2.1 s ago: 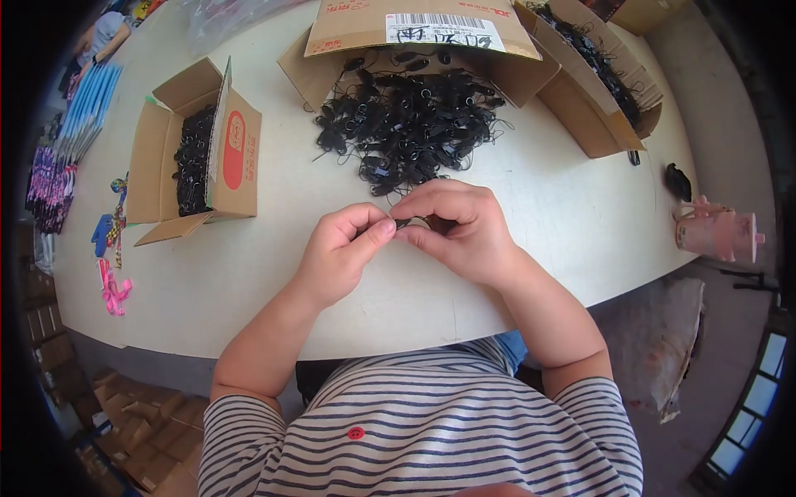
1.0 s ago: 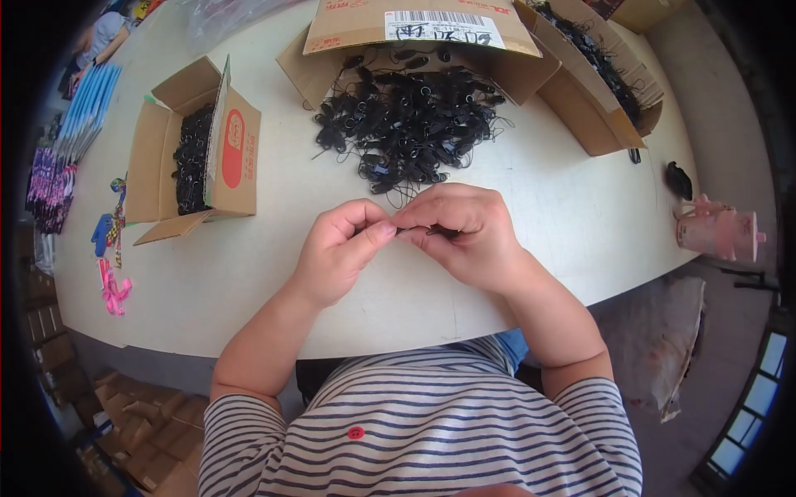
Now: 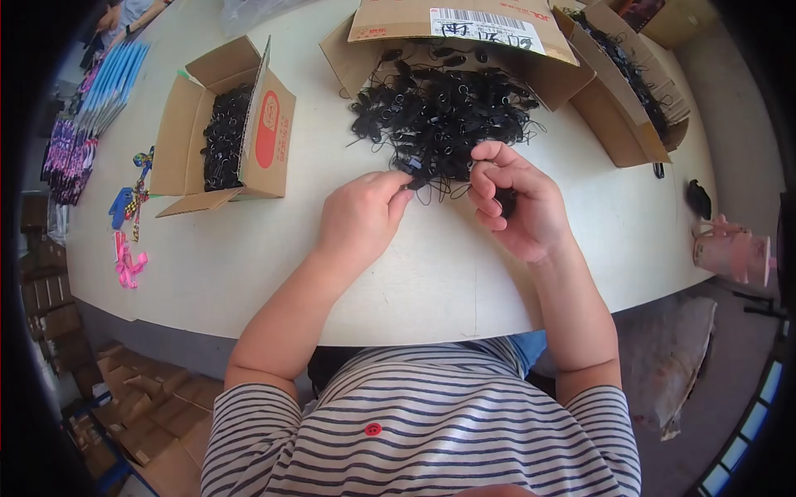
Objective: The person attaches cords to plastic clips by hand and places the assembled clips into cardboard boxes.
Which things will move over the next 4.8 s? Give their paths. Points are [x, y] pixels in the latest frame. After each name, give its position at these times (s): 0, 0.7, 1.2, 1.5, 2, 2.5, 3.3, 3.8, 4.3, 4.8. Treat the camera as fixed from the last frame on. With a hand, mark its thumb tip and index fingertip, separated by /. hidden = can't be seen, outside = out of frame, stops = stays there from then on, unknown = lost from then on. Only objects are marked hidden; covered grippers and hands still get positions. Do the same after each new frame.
handful of black plastic clips: [377, 214] [385, 225] hidden hidden hidden hidden [356, 202] [364, 208] stops
bunch of black corded clips: [505, 199] [476, 215] [484, 215] [478, 223] [475, 227] [477, 232] [523, 176] [571, 170] hidden hidden
black clip with cord: [417, 183] [434, 210] [436, 211] [439, 217] [438, 216] [436, 222] [523, 163] [572, 163] hidden hidden
left hand: [407, 193]/[403, 178] [422, 221]/[418, 212] [420, 210]/[421, 217] [426, 214]/[434, 217] [422, 212]/[428, 217] [421, 215]/[425, 222] [361, 160]/[375, 167] [375, 170]/[388, 174] [379, 174]/[390, 178] [380, 176]/[393, 179]
right hand: [494, 167]/[483, 162] [432, 224]/[437, 212] [438, 225]/[445, 193] [438, 232]/[435, 207] [437, 227]/[435, 207] [439, 229]/[434, 214] [543, 138]/[522, 122] [587, 127]/[579, 108] [688, 74]/[679, 65] [565, 135]/[553, 123]

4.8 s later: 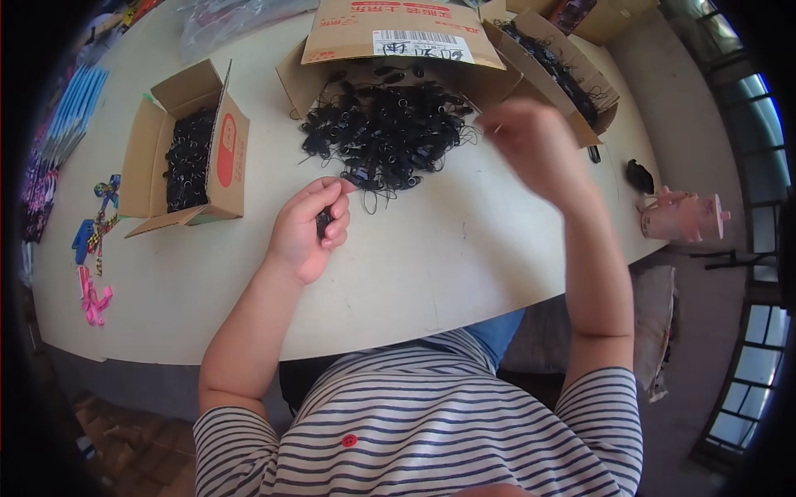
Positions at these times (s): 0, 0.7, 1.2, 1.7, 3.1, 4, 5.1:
pile of black corded clips: [384, 130] [379, 131] [377, 136] [362, 150] [374, 135] stops
handful of black plastic clips: [323, 221] [330, 227] [332, 226] [330, 219] hidden hidden [341, 228]
left hand: [333, 185]/[345, 187] [342, 192]/[354, 198] [344, 192]/[355, 197] [339, 187]/[352, 194] [365, 205]/[371, 204] [364, 203]/[374, 211] [356, 195]/[357, 204]
right hand: [496, 131]/[485, 122] [460, 124]/[456, 107] [420, 127]/[422, 105] [359, 118]/[358, 99] [399, 170]/[399, 159] [420, 180]/[419, 162] [378, 207]/[371, 190]

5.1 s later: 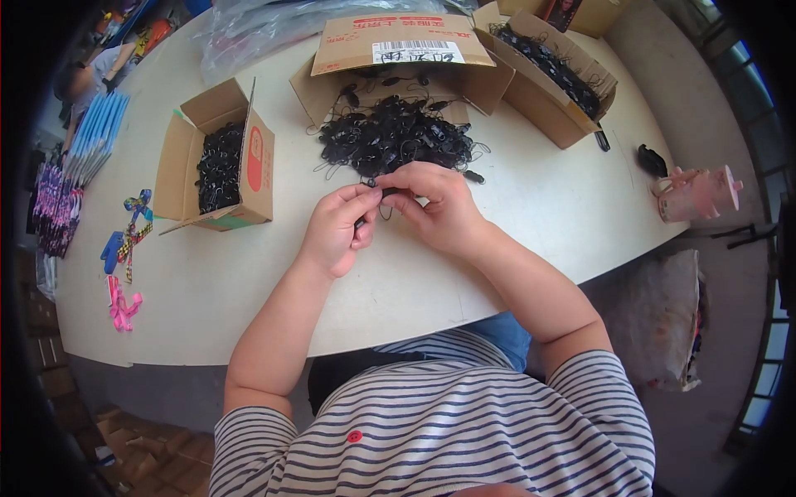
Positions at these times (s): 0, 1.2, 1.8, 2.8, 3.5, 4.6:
handful of black plastic clips: [361, 222] [332, 207] [343, 211] hidden hidden [343, 212]
black clip with cord: [389, 191] [415, 157] [419, 178] [415, 178] [425, 196] hidden
black clip with cord: hidden hidden hidden [387, 189] [396, 192] [414, 166]
left hand: [373, 190]/[375, 199] [334, 170]/[342, 176] [347, 177]/[356, 190] [376, 188]/[383, 200] [380, 189]/[385, 201] [348, 173]/[358, 188]
right hand: [393, 199]/[385, 182] [414, 166]/[409, 152] [400, 179]/[404, 171] [401, 187]/[404, 172] [394, 204]/[387, 184] [414, 175]/[412, 159]

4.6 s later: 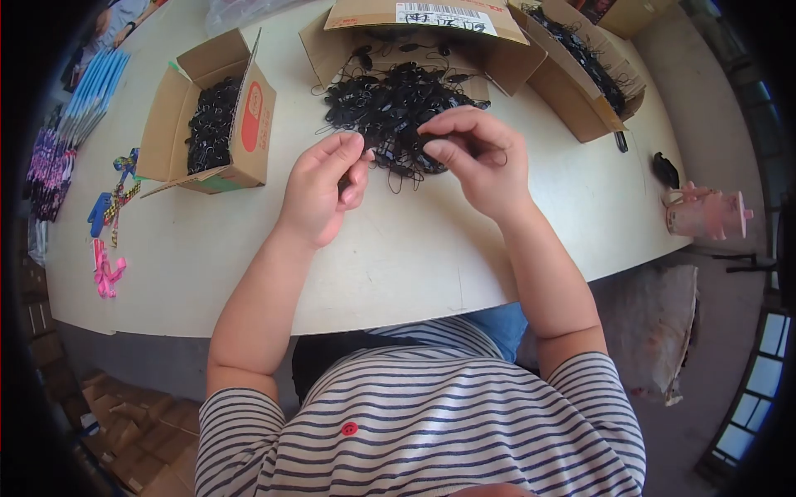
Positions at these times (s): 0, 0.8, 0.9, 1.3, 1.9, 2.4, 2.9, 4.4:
handful of black plastic clips: [345, 181] [337, 177] [337, 177] [336, 176] [364, 198] [352, 176] [349, 180] hidden
black clip with cord: [432, 138] [495, 142] [488, 142] hidden hidden hidden hidden hidden
left hand: [355, 138]/[365, 156] [336, 132]/[344, 155] [334, 132]/[341, 155] [332, 130]/[341, 156] [381, 158]/[392, 168] [395, 165]/[395, 159] [393, 172]/[395, 161] [390, 161]/[393, 191]
right hand: [430, 147]/[430, 129] [498, 94]/[487, 100] [487, 93]/[474, 99] [440, 161]/[438, 150] [432, 134]/[437, 137] [416, 158]/[422, 157] [408, 159]/[390, 163] [401, 182]/[404, 152]

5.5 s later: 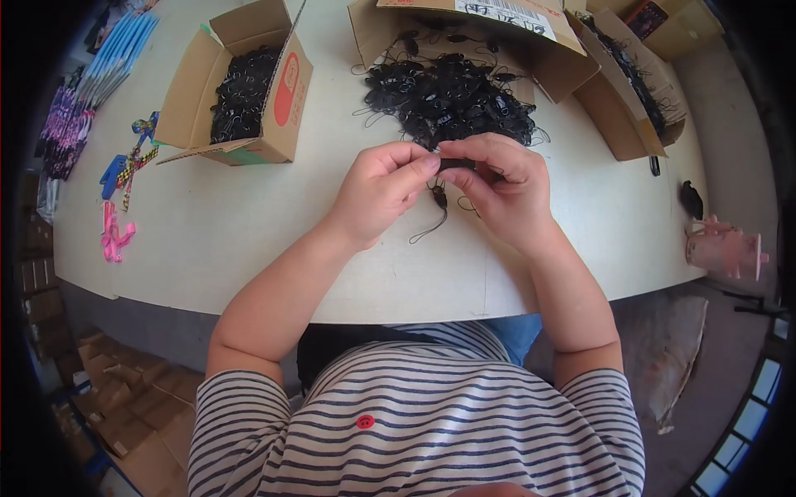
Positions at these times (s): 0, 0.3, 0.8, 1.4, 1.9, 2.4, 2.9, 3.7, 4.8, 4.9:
handful of black plastic clips: hidden hidden [379, 163] [377, 167] [379, 169] [382, 174] [380, 172] [382, 169] [413, 199] [414, 200]
black clip with cord: [453, 163] [450, 163] [580, 140] hidden hidden hidden hidden hidden hidden hidden
left hand: [433, 158]/[438, 171] [433, 158]/[435, 169] [380, 130]/[390, 145] [381, 129]/[386, 147] [388, 132]/[390, 150] [393, 137]/[394, 153] [385, 135]/[386, 151] [391, 131]/[405, 132] [425, 148]/[443, 182] [427, 151]/[443, 185]
right hand: [450, 176]/[448, 150] [450, 176]/[447, 153] [600, 101]/[591, 100] [661, 47]/[658, 34] unknown

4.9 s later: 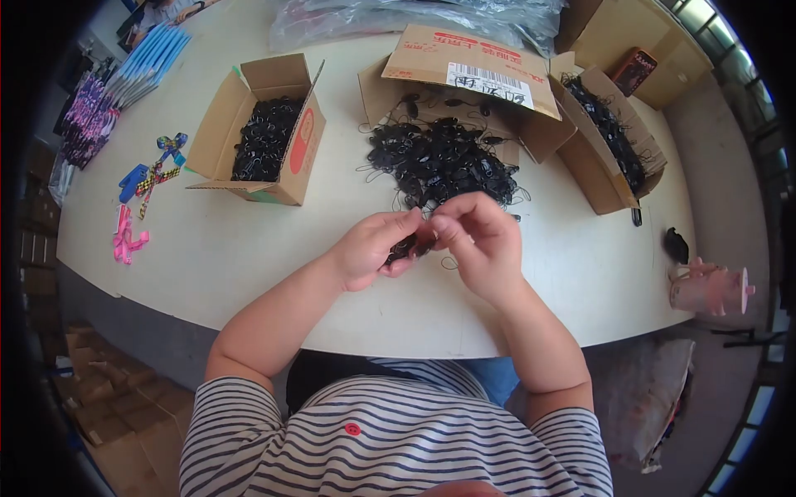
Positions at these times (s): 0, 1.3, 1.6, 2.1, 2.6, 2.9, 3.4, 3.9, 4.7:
black clip with cord: [424, 245] [432, 219] stops
left hand: [414, 209]/[426, 238] [418, 218]/[420, 229] stops
right hand: [439, 221]/[442, 217] [428, 232]/[428, 211] [429, 235]/[426, 212] [431, 234]/[428, 212] [431, 227]/[422, 216] [432, 226]/[424, 217] [430, 226]/[427, 191] [428, 227]/[426, 202] [430, 225]/[425, 212]

